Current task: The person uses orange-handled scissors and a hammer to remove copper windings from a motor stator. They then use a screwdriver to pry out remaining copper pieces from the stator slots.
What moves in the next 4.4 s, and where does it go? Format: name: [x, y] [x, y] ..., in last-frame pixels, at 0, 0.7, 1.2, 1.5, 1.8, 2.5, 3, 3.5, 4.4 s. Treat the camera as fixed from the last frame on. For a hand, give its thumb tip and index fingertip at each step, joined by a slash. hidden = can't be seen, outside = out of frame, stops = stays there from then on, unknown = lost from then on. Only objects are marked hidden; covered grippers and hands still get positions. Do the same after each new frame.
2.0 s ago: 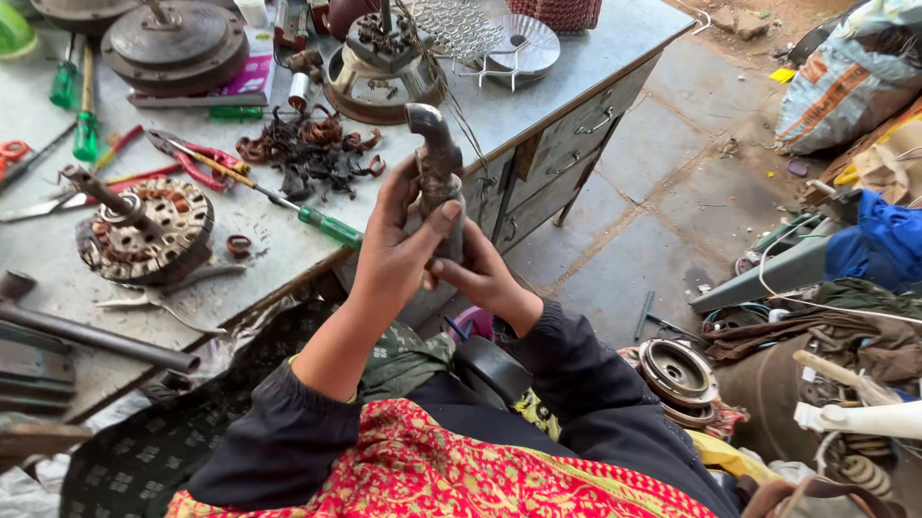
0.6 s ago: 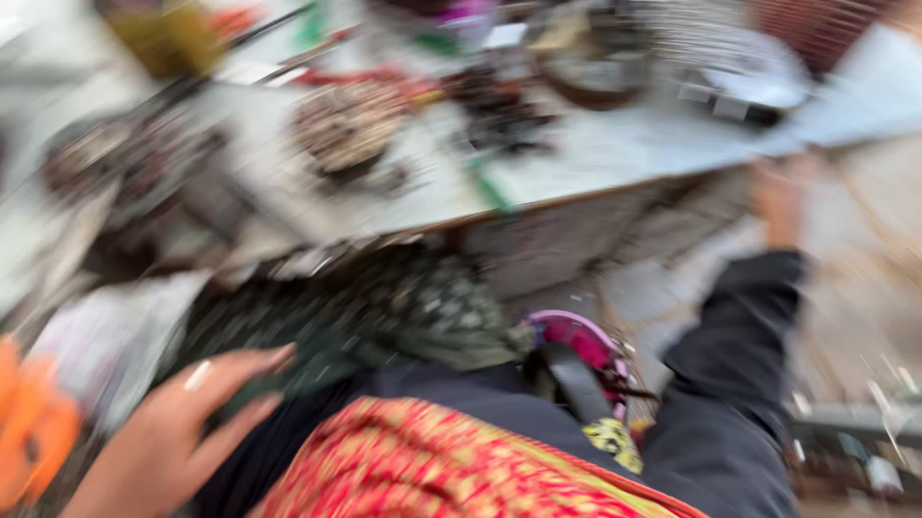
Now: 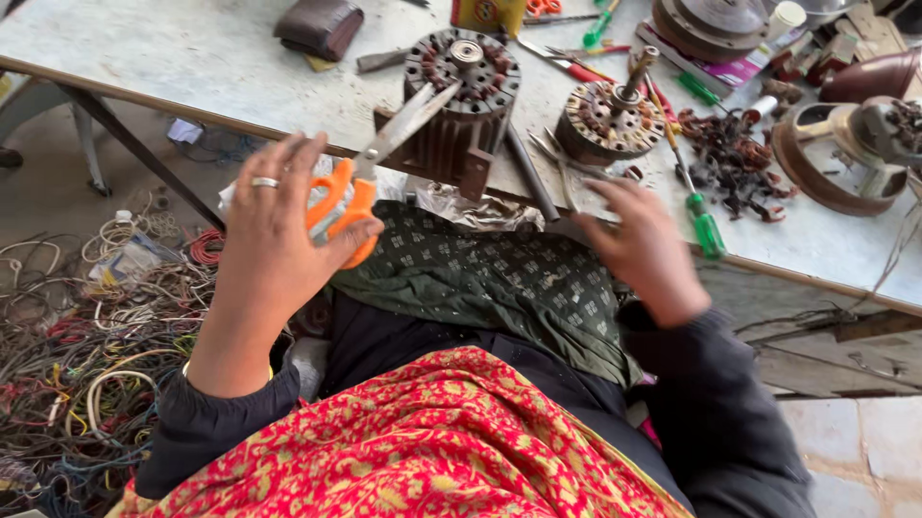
orange-handled scissors: [363, 170] [380, 159] [363, 136] [375, 134] [376, 131] [356, 134] [363, 134] [362, 136] [361, 127]
metal claw hammer: [526, 165] [543, 144] [557, 139] [579, 115] [579, 108] [534, 125] [528, 83] [543, 61] [592, 38]
left hand: [387, 228]/[324, 134] [394, 208]/[365, 152] [296, 124]/[307, 87] [290, 127]/[283, 67] [281, 136]/[272, 81] [303, 137]/[285, 118] [311, 142]/[307, 129] [311, 142]/[306, 126] [309, 130]/[304, 108]
right hand: [583, 218]/[595, 181] [561, 193]/[567, 150] [564, 178]/[575, 145] [591, 147]/[595, 132] [607, 160]/[596, 145] [559, 207]/[569, 145] [565, 162]/[566, 96] [579, 159]/[586, 93] [603, 141]/[614, 67]

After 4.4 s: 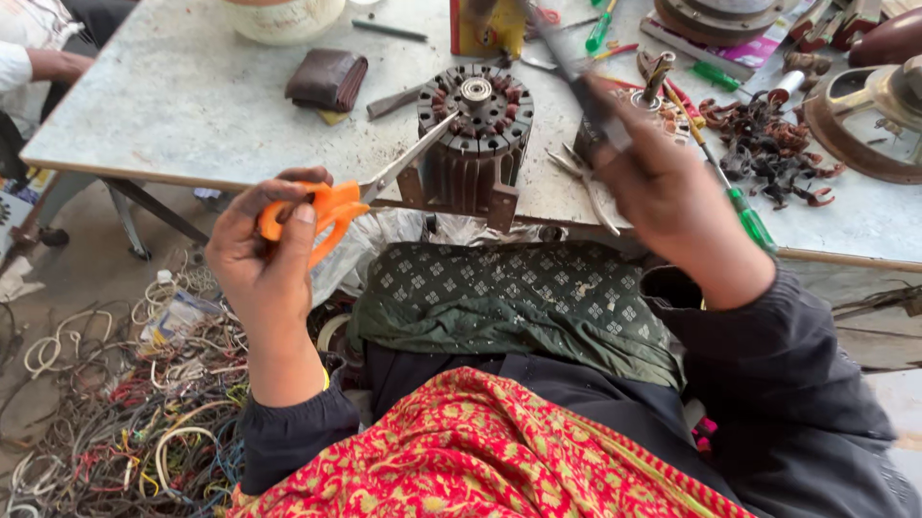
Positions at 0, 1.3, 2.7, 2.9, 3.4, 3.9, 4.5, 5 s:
orange-handled scissors: [357, 194] [380, 214] [438, 177] [586, 226] [431, 155] [325, 224] [385, 232] [412, 229]
metal claw hammer: [571, 75] [609, 103] [522, 148] [517, 109] [562, 159] [569, 165] [568, 177] [567, 193]
left hand: [308, 208]/[300, 189] [335, 245]/[342, 246] [436, 184]/[418, 169] [566, 232]/[570, 212] [412, 188]/[408, 157] [212, 249]/[215, 247] [321, 263]/[319, 262] [350, 273]/[333, 235]
right hand: [599, 169]/[598, 96] [619, 203]/[627, 140] [555, 230]/[552, 170] [553, 230]/[553, 190] [573, 235]/[580, 178] [580, 245]/[589, 188] [584, 253]/[600, 196] [583, 262]/[604, 203]

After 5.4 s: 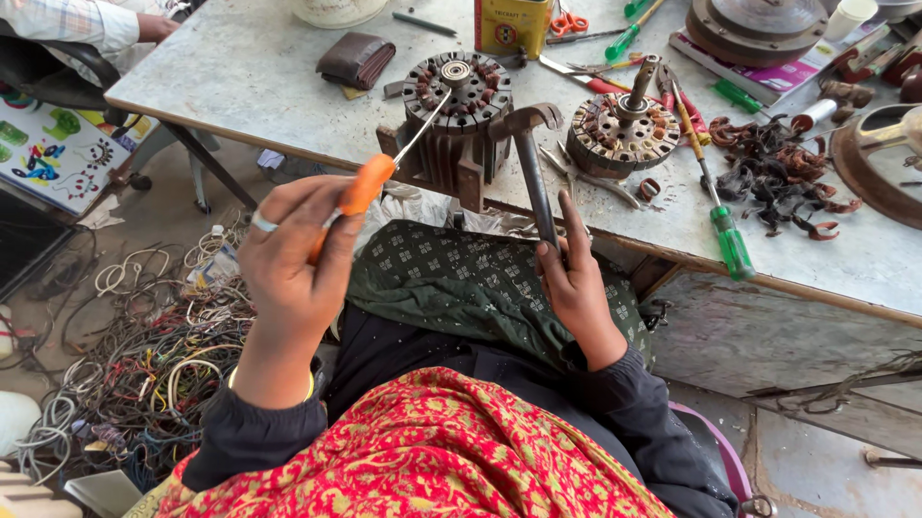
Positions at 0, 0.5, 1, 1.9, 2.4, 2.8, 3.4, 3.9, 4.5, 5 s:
orange-handled scissors: [386, 165] [417, 184] [426, 202] [419, 197] [395, 186] [388, 181] [382, 175] [370, 172] [367, 168] [344, 156]
metal claw hammer: [534, 181] [536, 181] [536, 179] [538, 181] [541, 179] [541, 179] [545, 179] [542, 190] [546, 212] [501, 233]
left hand: [353, 205]/[347, 181] [401, 235]/[397, 209] [423, 287]/[431, 265] [416, 276]/[425, 258] [372, 240]/[365, 222] [340, 228]/[346, 207] [325, 216]/[327, 193] [322, 203]/[332, 183] [315, 191]/[325, 173] [277, 160]/[293, 143]
right hand: [540, 249]/[569, 195] [542, 245]/[572, 191] [543, 247]/[573, 192] [544, 248]/[572, 195] [547, 246]/[574, 193] [546, 246]/[564, 198] [545, 247]/[562, 197] [534, 253]/[559, 199] [532, 269]/[550, 229] [490, 292]/[514, 242]

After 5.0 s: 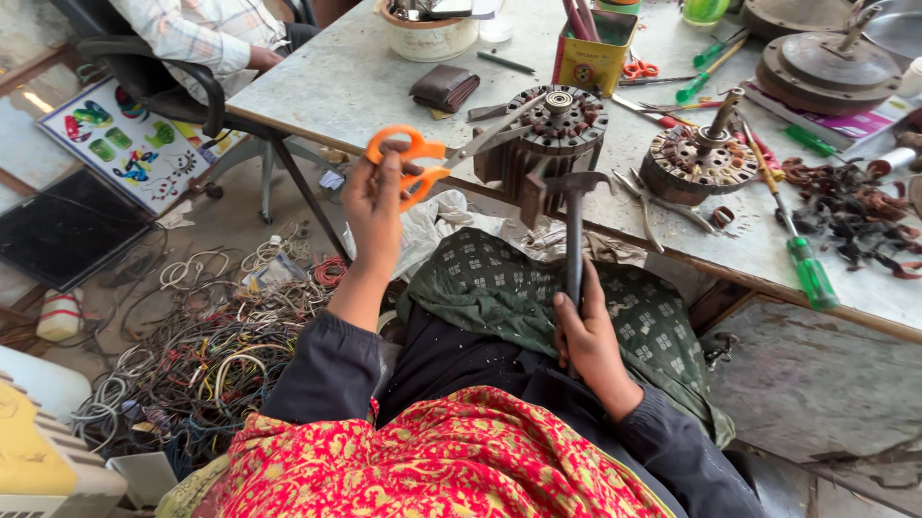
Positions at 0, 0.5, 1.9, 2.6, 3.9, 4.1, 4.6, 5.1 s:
orange-handled scissors: [447, 160] [427, 155] [437, 149] [426, 159] [436, 156] [432, 157] [428, 155] [428, 163]
metal claw hammer: [573, 245] [567, 255] [576, 273] [573, 121] [657, 127] [580, 124] [584, 106] [605, 148]
left hand: [392, 157]/[403, 146] [372, 146]/[383, 143] [369, 127]/[387, 130] [339, 140]/[387, 148] [351, 143]/[373, 186] [351, 140]/[374, 183] [355, 154]/[384, 158] [352, 154]/[380, 153]
right hand: [559, 299]/[583, 255] [562, 314]/[578, 267] [575, 346]/[596, 292] [571, 204]/[594, 136] [598, 176]/[614, 111] [597, 186]/[609, 118] [600, 183]/[609, 118] [596, 233]/[623, 177]

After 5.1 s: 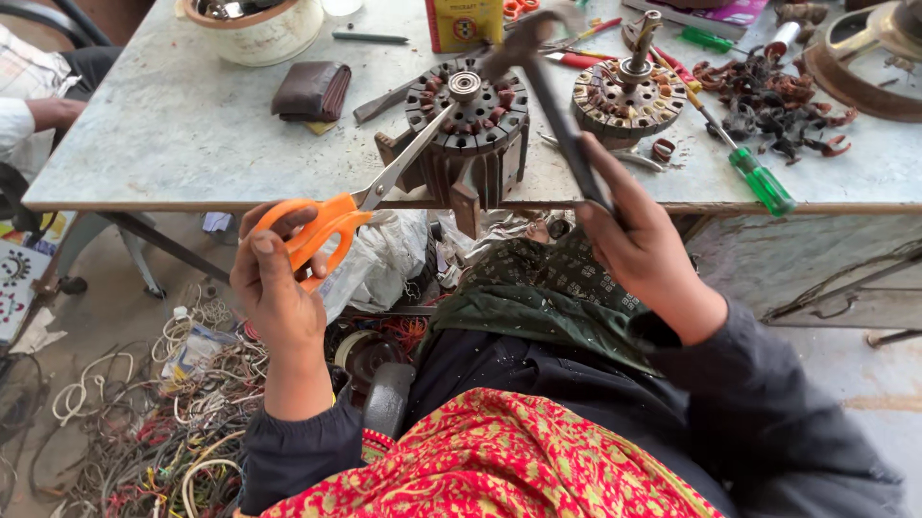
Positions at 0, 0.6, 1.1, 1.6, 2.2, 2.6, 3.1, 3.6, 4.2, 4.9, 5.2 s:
orange-handled scissors: [360, 206] [357, 241] [373, 224] [405, 242] [459, 232] [473, 221] [539, 217] [417, 208] [401, 211] [408, 212] [390, 213]
metal claw hammer: [558, 118] [648, 177] [744, 167] [820, 156] [888, 182] [899, 186] [900, 176] [875, 249] [902, 245] [838, 75] [701, 192]
left hand: [262, 237]/[293, 214] [226, 280]/[263, 258] [319, 267]/[330, 233] [380, 293]/[372, 252] [448, 298]/[443, 255] [485, 289]/[475, 253] [570, 287]/[555, 237] [393, 252]/[370, 218] [349, 250]/[326, 199] [372, 244]/[347, 197] [345, 240]/[329, 209]
right hand: [581, 216]/[587, 144] [662, 257]/[673, 189] [762, 274]/[773, 206] [837, 283]/[861, 182] [885, 303]/outside [891, 312]/outside [842, 266]/[821, 244] [848, 295]/[851, 318] [898, 283]/[896, 313] [868, 298]/[859, 274] [741, 302]/[750, 213]

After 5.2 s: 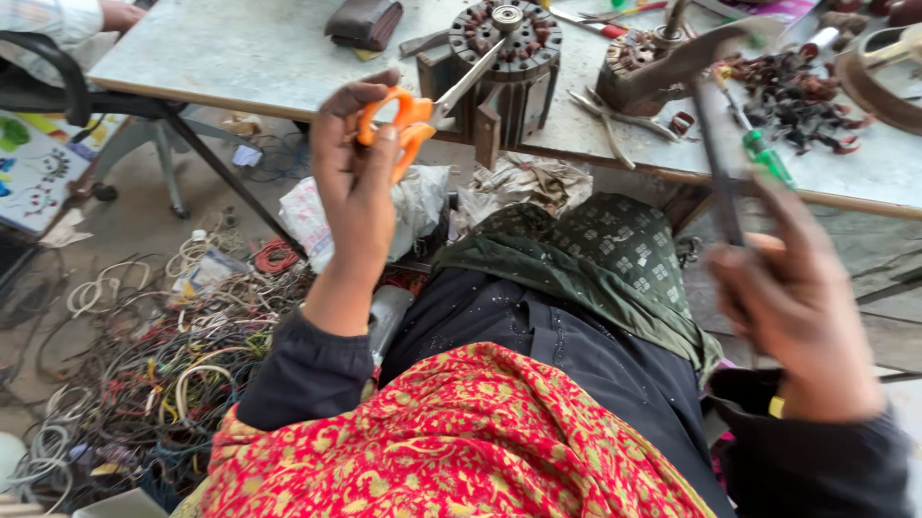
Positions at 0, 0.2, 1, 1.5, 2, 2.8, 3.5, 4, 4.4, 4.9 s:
orange-handled scissors: [431, 114] [425, 118] [364, 106] [369, 102] [367, 104] [373, 111] [363, 112] [371, 119] [374, 120] [379, 110]
metal claw hammer: [716, 155] [622, 154] [592, 38] [629, 54] [531, 57] [529, 44] [632, 34] [593, 68] [571, 38] outside
left hand: [388, 130]/[380, 98] [374, 125]/[368, 98] [298, 106]/[285, 77] [301, 107]/[287, 77] [301, 111]/[284, 79] [309, 116]/[301, 93] [292, 117]/[279, 91] [298, 119]/[284, 90] [309, 136]/[301, 114] [317, 120]/[310, 95]
right hand: [733, 262]/[758, 182] [644, 237]/[655, 166] [599, 143]/[612, 72] [592, 113]/[602, 35] [569, 128]/[568, 51] [598, 108]/[599, 28] [629, 137]/[650, 66] [614, 173]/[633, 101] [597, 134]/[612, 59] [587, 114]/[597, 31]

